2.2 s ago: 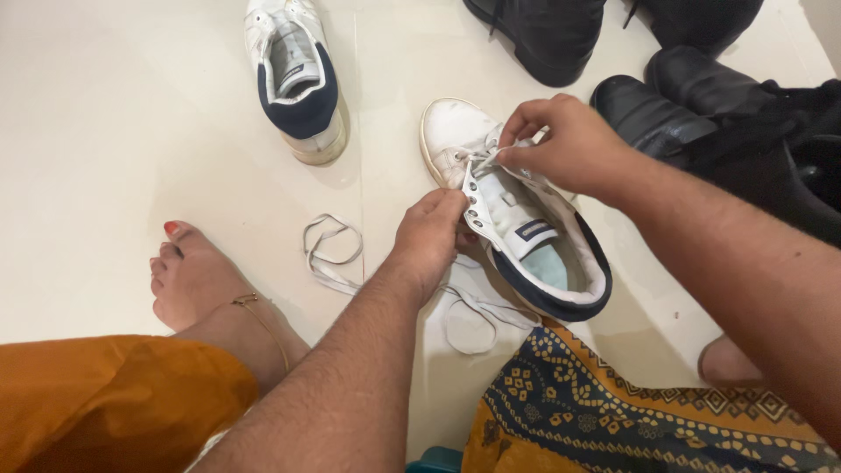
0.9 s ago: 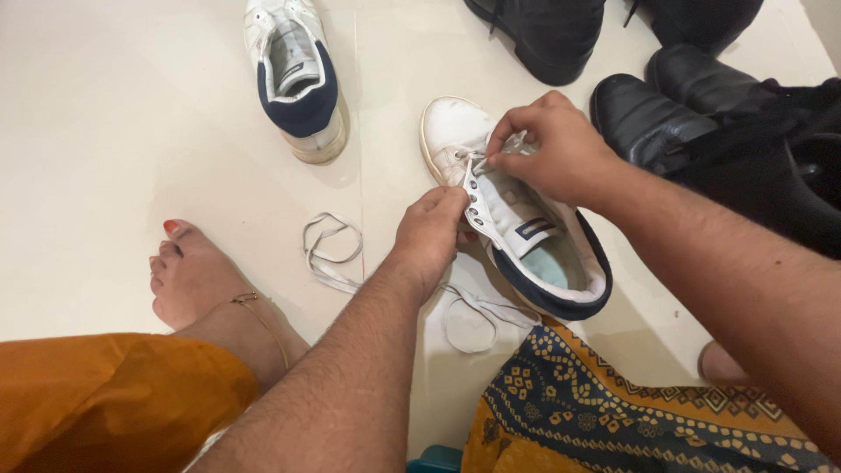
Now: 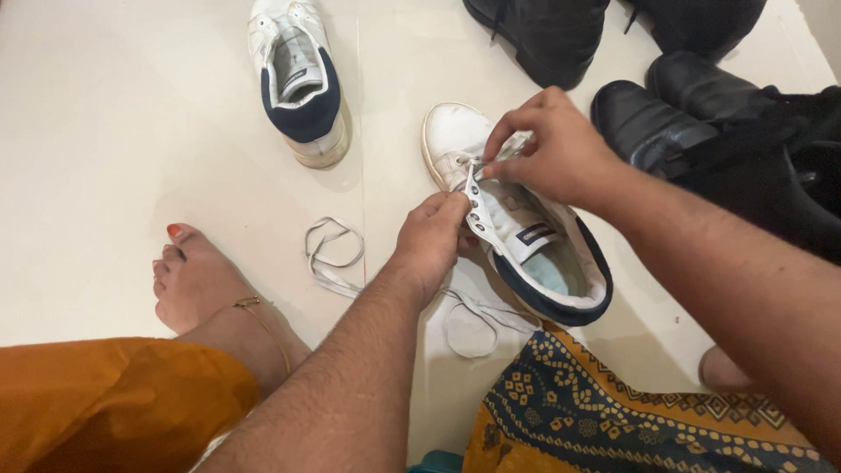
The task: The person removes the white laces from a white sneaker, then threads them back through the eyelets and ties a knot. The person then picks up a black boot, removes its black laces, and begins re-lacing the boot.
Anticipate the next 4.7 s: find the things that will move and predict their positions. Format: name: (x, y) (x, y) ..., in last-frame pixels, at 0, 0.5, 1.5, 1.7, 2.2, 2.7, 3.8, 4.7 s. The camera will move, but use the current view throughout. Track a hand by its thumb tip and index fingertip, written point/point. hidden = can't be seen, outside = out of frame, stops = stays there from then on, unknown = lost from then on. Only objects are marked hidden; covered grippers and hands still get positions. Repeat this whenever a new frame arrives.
white shoelace: (484, 167) (488, 161) (496, 155) (499, 152) (508, 162) (503, 157) (499, 159) (487, 159)
left hand: (467, 199)/(481, 210) (466, 199)/(480, 209) (476, 157)/(474, 188) (485, 158)/(475, 159) (508, 177)/(497, 164) (496, 164)/(475, 172) (504, 171)/(485, 169) (474, 157)/(458, 154)
right hand: (487, 179)/(491, 159) (496, 169)/(498, 156) (511, 188)/(534, 163) (526, 197)/(530, 166) (550, 170)/(539, 156) (550, 169)/(542, 148) (556, 170)/(547, 173) (554, 171)/(544, 170)

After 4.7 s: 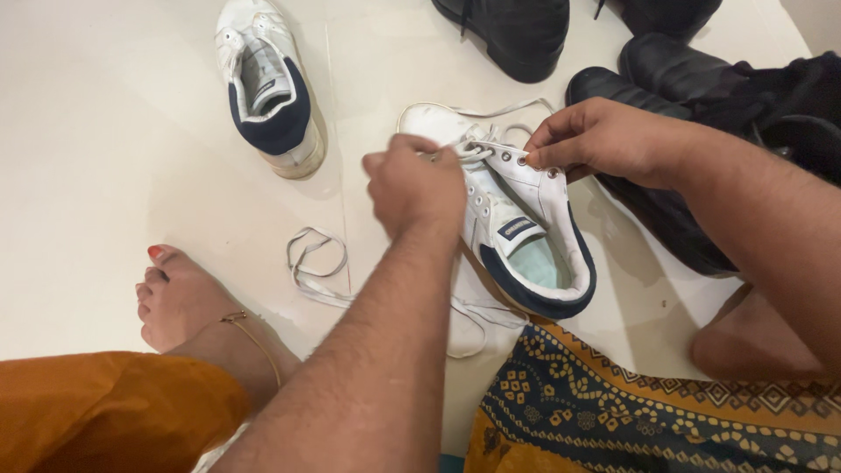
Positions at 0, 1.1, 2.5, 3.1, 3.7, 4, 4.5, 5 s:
white shoelace: (463, 155) (438, 171) (441, 161) (452, 152) (465, 155) (447, 157) (415, 161) (391, 171)
left hand: (450, 155)/(434, 153) (411, 177)/(411, 192) (425, 168)/(422, 166) (469, 155)/(456, 148) (470, 166)/(466, 162) (438, 162)/(434, 165) (390, 173)/(383, 179) (359, 198)/(343, 204)

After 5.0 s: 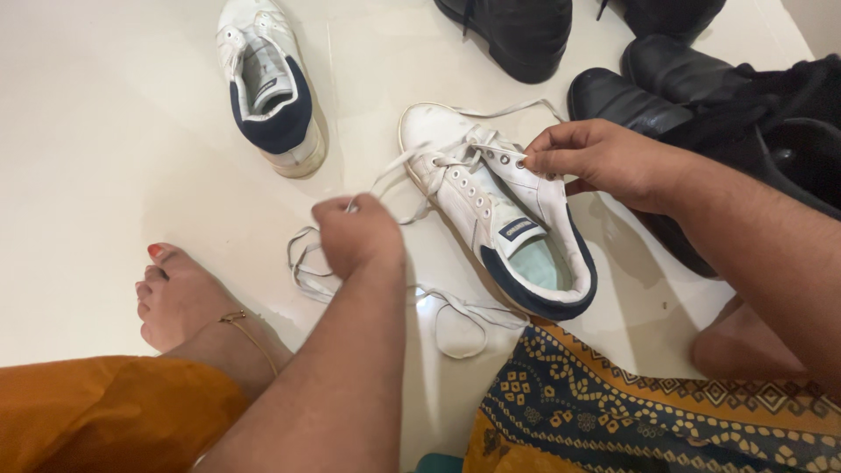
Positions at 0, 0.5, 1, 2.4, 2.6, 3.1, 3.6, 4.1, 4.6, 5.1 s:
white shoelace: (392, 171) (434, 164) (473, 155) (467, 158) (472, 152) (432, 159) (449, 152) (472, 153) (453, 155) (451, 149)
left hand: (360, 198)/(343, 204) (413, 175)/(397, 170) (481, 169)/(466, 161) (477, 167)/(464, 160) (462, 162)/(457, 160) (390, 160)/(387, 174) (459, 155)/(446, 143) (471, 161)/(461, 156) (428, 158)/(416, 166) (456, 158)/(447, 150)

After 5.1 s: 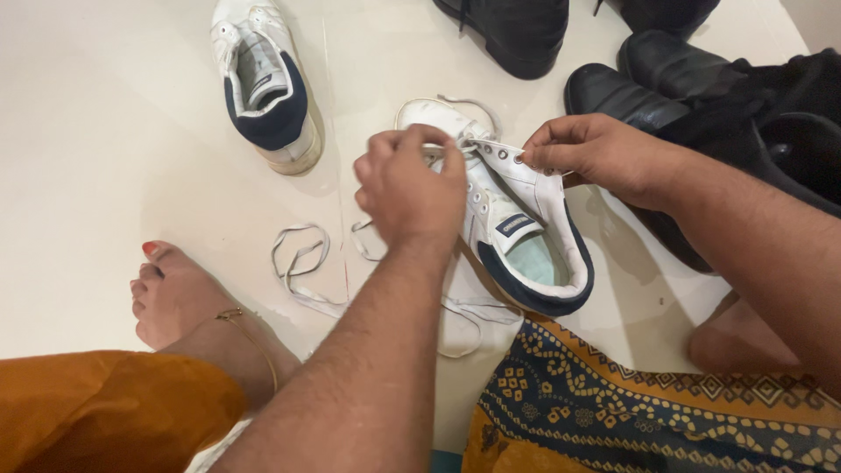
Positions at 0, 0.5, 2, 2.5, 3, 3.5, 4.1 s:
white shoelace: (449, 147) (472, 155) (459, 153) (430, 159) (446, 155) stops
left hand: (454, 156)/(446, 148) (482, 173)/(462, 163) (449, 171)/(437, 159) (411, 172)/(391, 172) (440, 170)/(423, 150) (438, 167)/(430, 159) (430, 171)/(419, 164)

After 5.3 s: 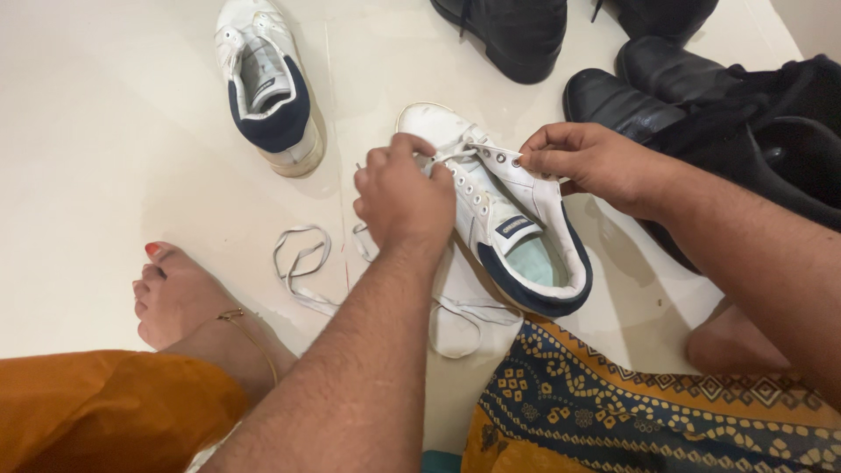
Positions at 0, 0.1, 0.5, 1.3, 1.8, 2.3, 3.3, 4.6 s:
white shoelace: (445, 159) (446, 158) (458, 157) (387, 182) (387, 182) (444, 161) (448, 156) (453, 157)
left hand: (439, 173)/(427, 159) (449, 171)/(439, 157) (450, 172)/(441, 167) (481, 167)/(454, 204) (461, 177)/(448, 210) (426, 192)/(448, 219) stops
right hand: (523, 158)/(518, 167) (522, 158)/(518, 167) (523, 158)/(517, 167) (509, 160)/(511, 170) (471, 163)/(464, 145) (458, 165)/(463, 155) (456, 167)/(459, 153) (468, 159)/(470, 150)

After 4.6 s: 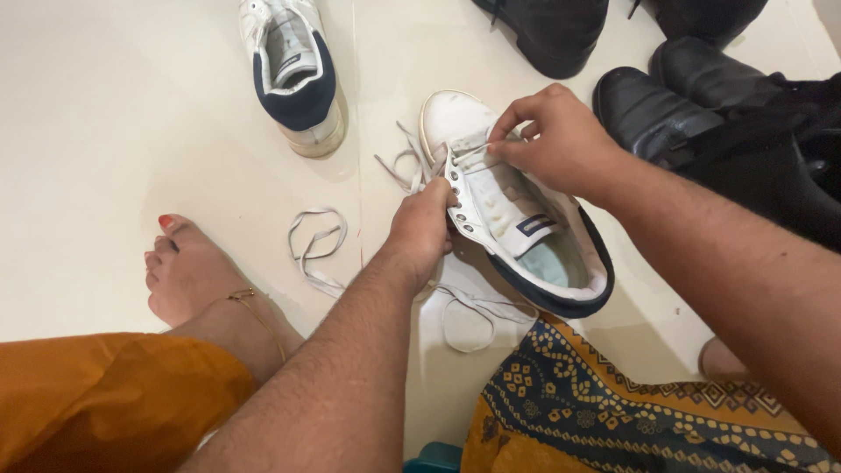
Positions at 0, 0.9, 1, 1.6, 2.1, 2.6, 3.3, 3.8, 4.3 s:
white shoelace: (478, 150) (475, 156) (475, 153) (505, 134) (475, 154) (503, 138) (476, 155) (503, 138) (483, 144)
right hand: (492, 153)/(495, 144) (480, 169)/(487, 152) (483, 163)/(489, 149) (528, 136)/(532, 132) (482, 164)/(485, 148) (516, 140)/(521, 130) (482, 170)/(487, 151) (522, 141)/(532, 134) (497, 154)/(500, 131)

